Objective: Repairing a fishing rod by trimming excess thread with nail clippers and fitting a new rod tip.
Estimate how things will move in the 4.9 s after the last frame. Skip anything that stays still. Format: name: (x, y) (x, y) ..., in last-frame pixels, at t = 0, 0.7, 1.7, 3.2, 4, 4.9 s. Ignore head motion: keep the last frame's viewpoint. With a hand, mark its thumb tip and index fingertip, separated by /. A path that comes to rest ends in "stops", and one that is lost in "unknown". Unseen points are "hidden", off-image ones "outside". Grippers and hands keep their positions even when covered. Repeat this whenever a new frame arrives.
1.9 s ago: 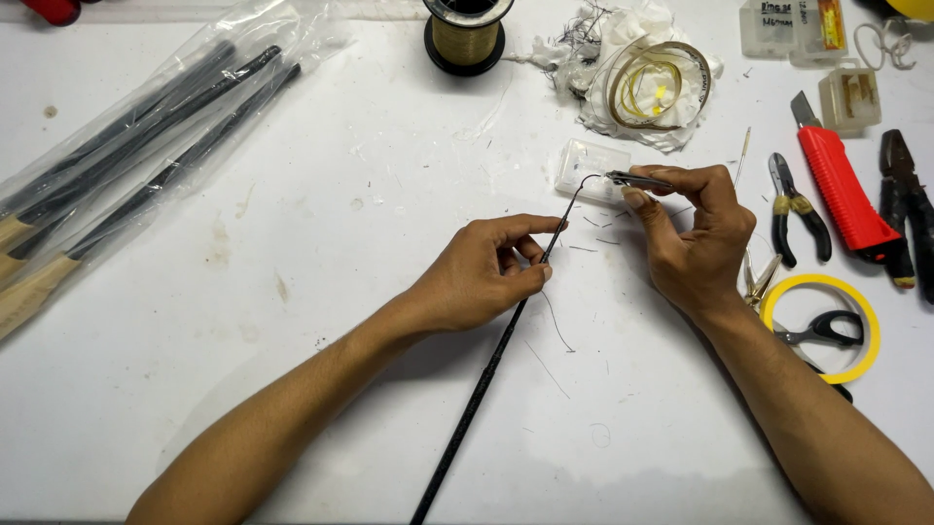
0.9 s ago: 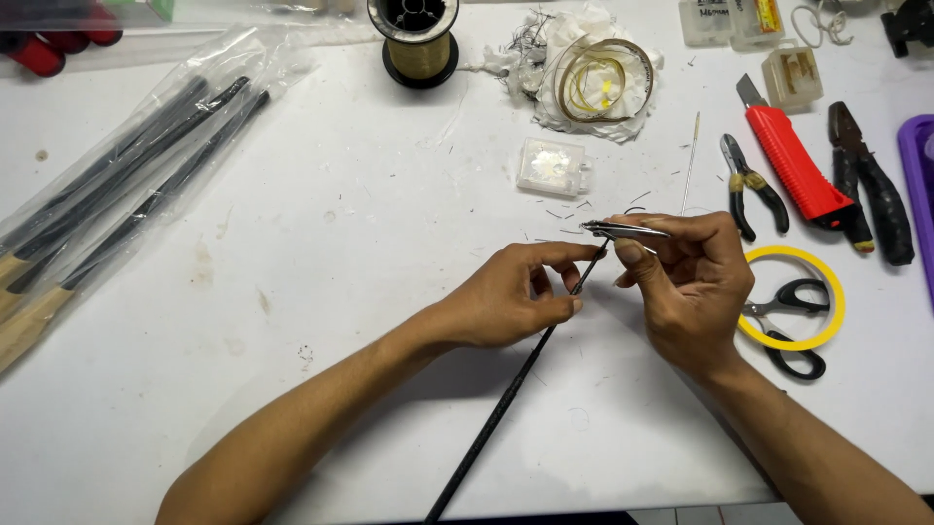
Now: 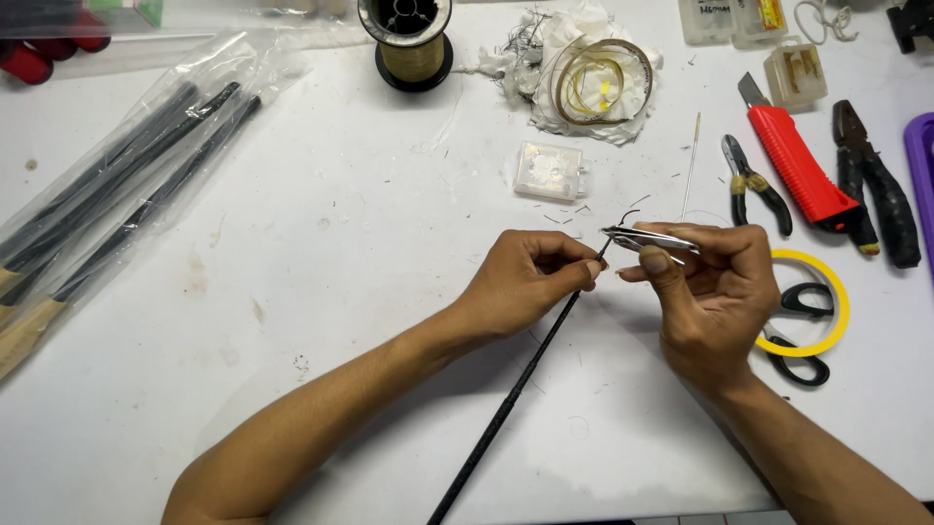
silver nail clippers: (648, 239) (641, 267) (634, 269) (637, 270) (654, 267) (641, 266)
right hand: (650, 250)/(682, 240) (635, 283)/(681, 270) (626, 291)/(672, 278) (627, 290)/(673, 278) (646, 287)/(697, 268) (634, 285)/(676, 267)

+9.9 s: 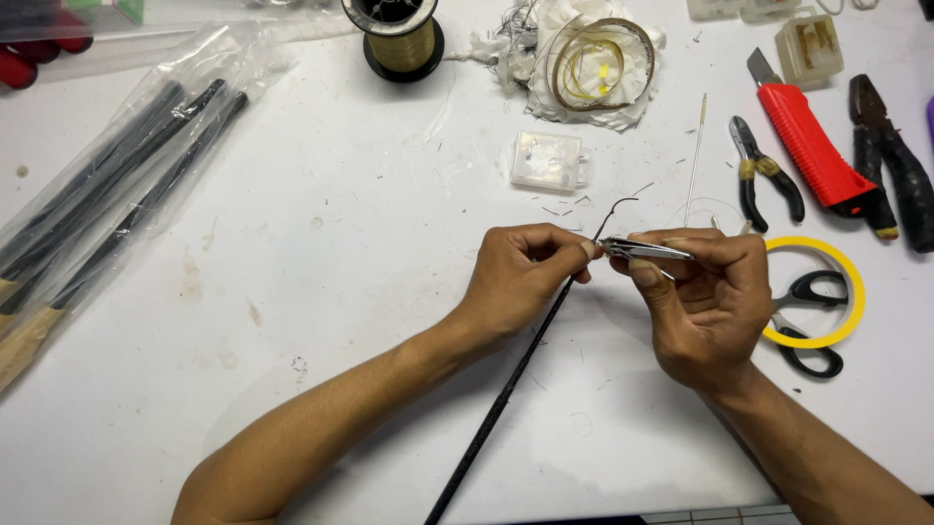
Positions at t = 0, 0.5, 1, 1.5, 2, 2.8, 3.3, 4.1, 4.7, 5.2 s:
silver nail clippers: (645, 251) (644, 252) (643, 254) (641, 253) (648, 250) (653, 250) (681, 235) (678, 239) (669, 260) (659, 260)
right hand: (637, 266)/(684, 249) (636, 271)/(680, 254) (633, 271)/(676, 258) (630, 270)/(673, 254) (638, 272)/(689, 248) (642, 271)/(694, 248) (671, 248)/(725, 229) (671, 248)/(715, 228) (676, 237)/(660, 207) (651, 206)/(617, 215)

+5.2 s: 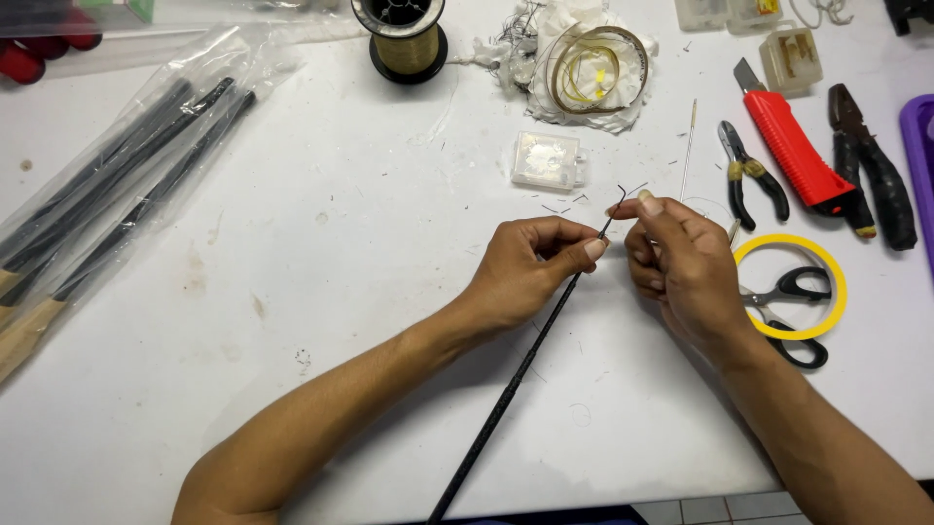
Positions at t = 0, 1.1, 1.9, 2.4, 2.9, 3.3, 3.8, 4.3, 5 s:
black fishing rod: (509, 391) (445, 364) (398, 353) stops
silver nail clippers: (655, 251) hidden (494, 172) (508, 208) (482, 196) stops
left hand: (600, 245)/(603, 244) (469, 193)/(499, 227) (425, 195)/(433, 193) (415, 193)/(420, 189) (423, 188)/(426, 182) stops
right hand: (648, 199)/(615, 210) (503, 163)/(508, 180) (441, 158)/(465, 169) (494, 204)/(506, 168) (479, 210)/(495, 184) stops

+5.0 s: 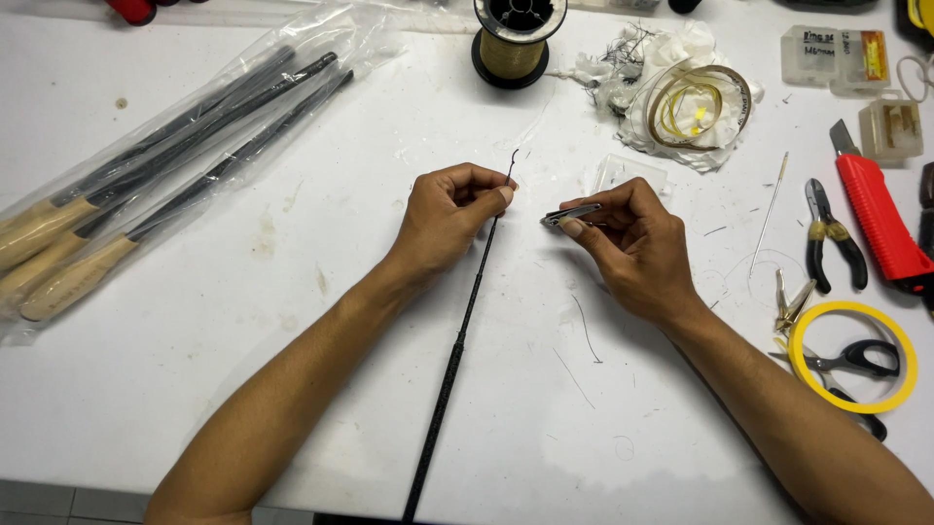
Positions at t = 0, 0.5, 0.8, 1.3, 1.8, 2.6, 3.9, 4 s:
black fishing rod: (458, 346) (458, 346) (459, 345) (478, 355) (509, 372) (513, 374) (554, 412) (559, 417)
silver nail clippers: (571, 214) (571, 216) (572, 215) (695, 186) (676, 194) (673, 194) (775, 290) (771, 303)
left hand: (514, 193)/(515, 187) (514, 192)/(515, 185) (515, 194)/(516, 187) (545, 207)/(548, 205) (598, 231)/(601, 223) (602, 233)/(606, 229) (679, 279)/(673, 283) (686, 287)/(680, 293)
right hand: (569, 225)/(585, 205) (570, 224)/(586, 206) (572, 224)/(587, 206) (692, 194)/(726, 188) (673, 201)/(701, 194) (676, 202)/(701, 192) (770, 301)/(822, 305) (760, 312)/(816, 314)

